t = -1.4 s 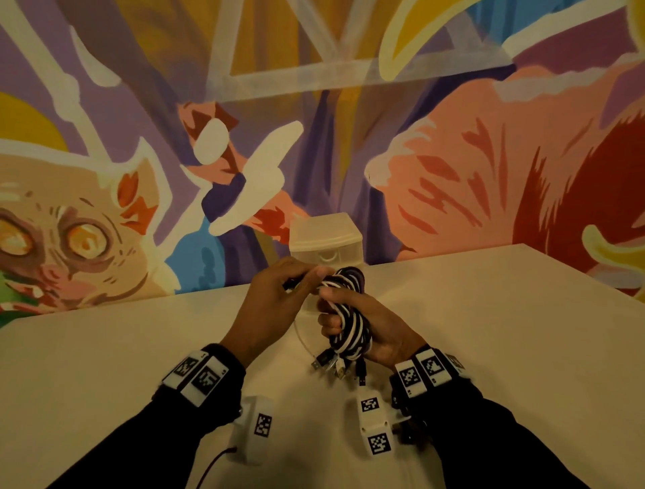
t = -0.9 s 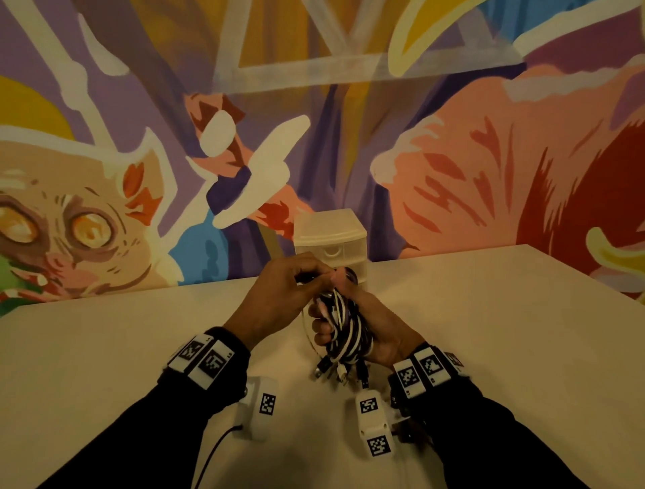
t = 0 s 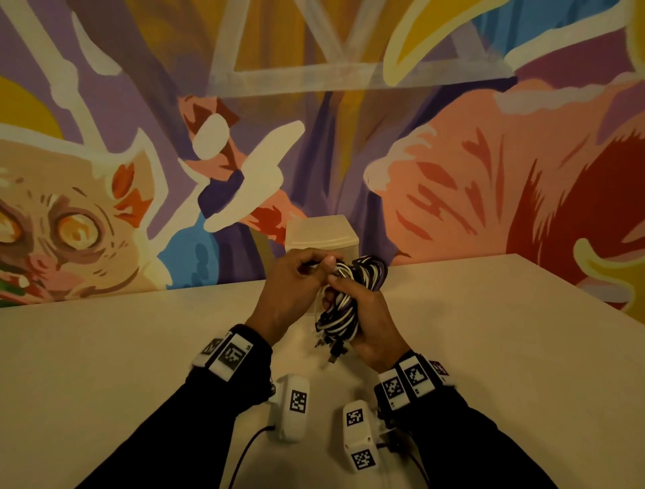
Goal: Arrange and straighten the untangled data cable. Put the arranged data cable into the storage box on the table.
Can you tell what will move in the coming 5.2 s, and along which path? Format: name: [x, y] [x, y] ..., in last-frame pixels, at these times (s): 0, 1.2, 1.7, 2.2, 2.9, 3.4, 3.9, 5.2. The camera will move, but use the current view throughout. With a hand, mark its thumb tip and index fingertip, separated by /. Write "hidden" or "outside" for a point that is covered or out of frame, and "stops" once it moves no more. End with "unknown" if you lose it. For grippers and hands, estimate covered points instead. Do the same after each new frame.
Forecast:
coiled black and white cable bundle: [348, 300] [380, 304] [358, 314] [350, 317] [373, 316] [373, 319] [371, 323] [364, 325]
small white plastic storage box: [321, 244] [321, 244] [321, 244] [321, 244] [327, 259] [336, 253] [312, 259] [313, 259]
clear plastic drawer: [338, 254] [338, 254] [338, 254] [338, 254] [338, 254] [335, 261] [318, 281] [312, 295]
left hand: [330, 256]/[338, 255] [325, 301]/[323, 295] [337, 286]/[334, 283] [338, 272]/[337, 270] [317, 279]/[327, 254] [327, 298]/[327, 266] [323, 309]/[322, 294] [241, 261]/[257, 271]
right hand: [331, 278]/[327, 273] [376, 274]/[380, 284] [358, 254]/[335, 279] [331, 279]/[318, 283] [360, 296]/[360, 287] [368, 294]/[366, 288] [361, 297]/[361, 294] [346, 304]/[340, 309]

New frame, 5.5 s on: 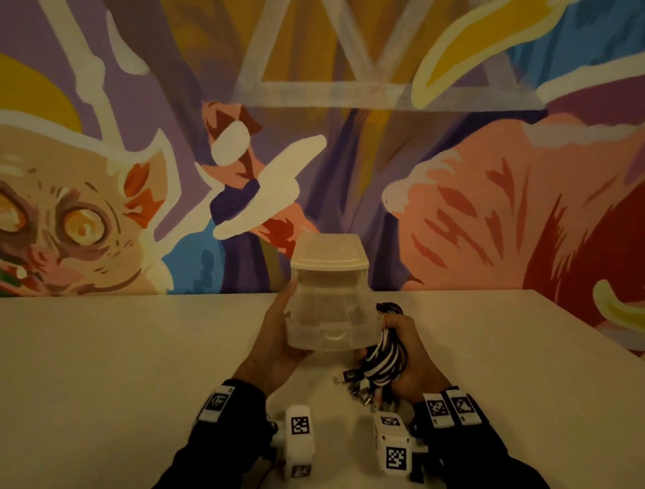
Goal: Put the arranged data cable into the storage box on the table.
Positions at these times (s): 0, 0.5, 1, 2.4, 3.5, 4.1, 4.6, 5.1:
coiled black and white cable bundle: [384, 355] [411, 333] [339, 284] [336, 299] [319, 300] [316, 303] stops
small white plastic storage box: [329, 282] [318, 287] [302, 293] [288, 284] [299, 285] stops
clear plastic drawer: [332, 319] [338, 326] [344, 325] [339, 329] [336, 326] [337, 329] [336, 330] [329, 331]
left hand: [302, 281]/[329, 287] [302, 287]/[325, 289] [301, 286]/[327, 294] [297, 286]/[322, 294] [292, 289]/[317, 289] [291, 288]/[315, 284] [292, 289]/[317, 288] [305, 292]/[324, 286]
right hand: [367, 319]/[357, 322] [387, 314]/[383, 312] [315, 288]/[325, 286] [306, 311]/[332, 262] [295, 287]/[325, 269] [305, 306]/[312, 299] [322, 324]/[306, 303] [309, 324]/[300, 302]

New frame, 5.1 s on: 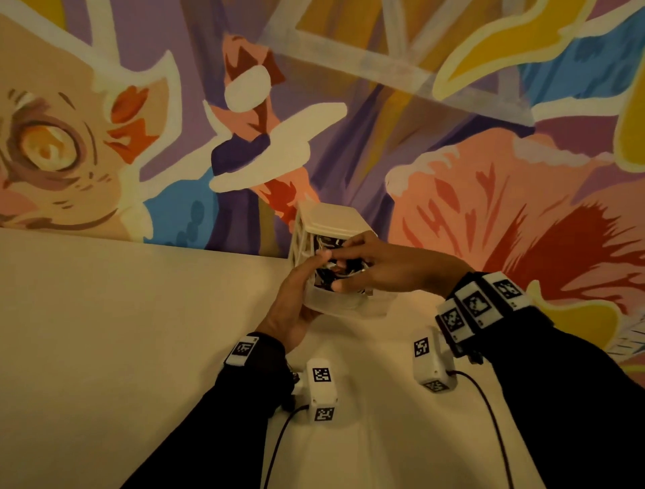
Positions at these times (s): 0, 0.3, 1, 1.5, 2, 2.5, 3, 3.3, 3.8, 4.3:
coiled black and white cable bundle: [335, 265] [340, 270] [339, 268] [339, 269] [343, 266] [346, 270] [355, 262] [356, 263] [356, 259] [356, 254]
small white plastic storage box: [329, 250] [331, 251] [331, 250] [330, 249] [332, 248] [339, 251] [343, 245] [345, 245] [349, 244] [350, 241]
clear plastic drawer: [345, 293] [348, 296] [347, 297] [348, 294] [349, 295] [351, 297] [350, 287] [352, 288] [349, 284] [352, 275]
left hand: [327, 254]/[340, 251] [328, 258]/[339, 254] [330, 258]/[332, 255] [326, 248]/[338, 249] [331, 258]/[337, 255] [338, 245]/[337, 260] [339, 255]/[336, 261] [341, 254]/[336, 261] [344, 253]/[337, 256] [346, 220]/[329, 233]
right hand: [335, 283]/[320, 263] [362, 261]/[340, 244] [356, 277]/[347, 241] [345, 258]/[340, 261] [360, 253]/[379, 264] [355, 259]/[367, 269] [382, 251]/[393, 250] [383, 261]/[384, 260] [378, 268]/[392, 264] [371, 250]/[385, 257]

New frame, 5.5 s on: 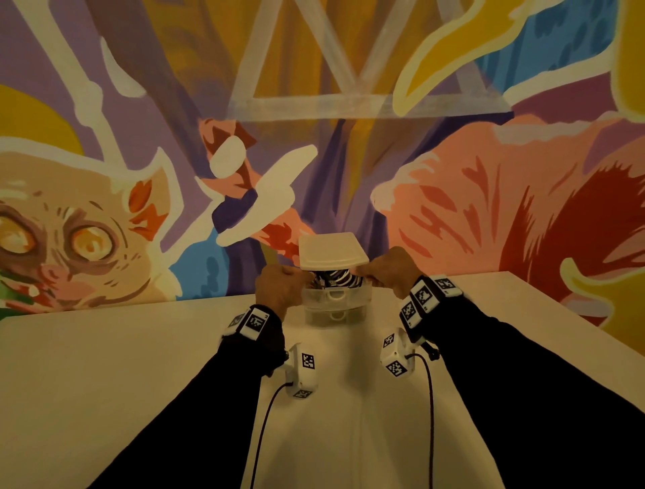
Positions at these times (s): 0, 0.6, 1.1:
clear plastic drawer: [336, 293] [336, 287] [336, 280]
left hand: [313, 273]/[307, 283] [329, 289]/[315, 282] [319, 281]/[309, 256]
right hand: [352, 274]/[366, 277] [348, 302]/[349, 287] [348, 286]/[348, 250]

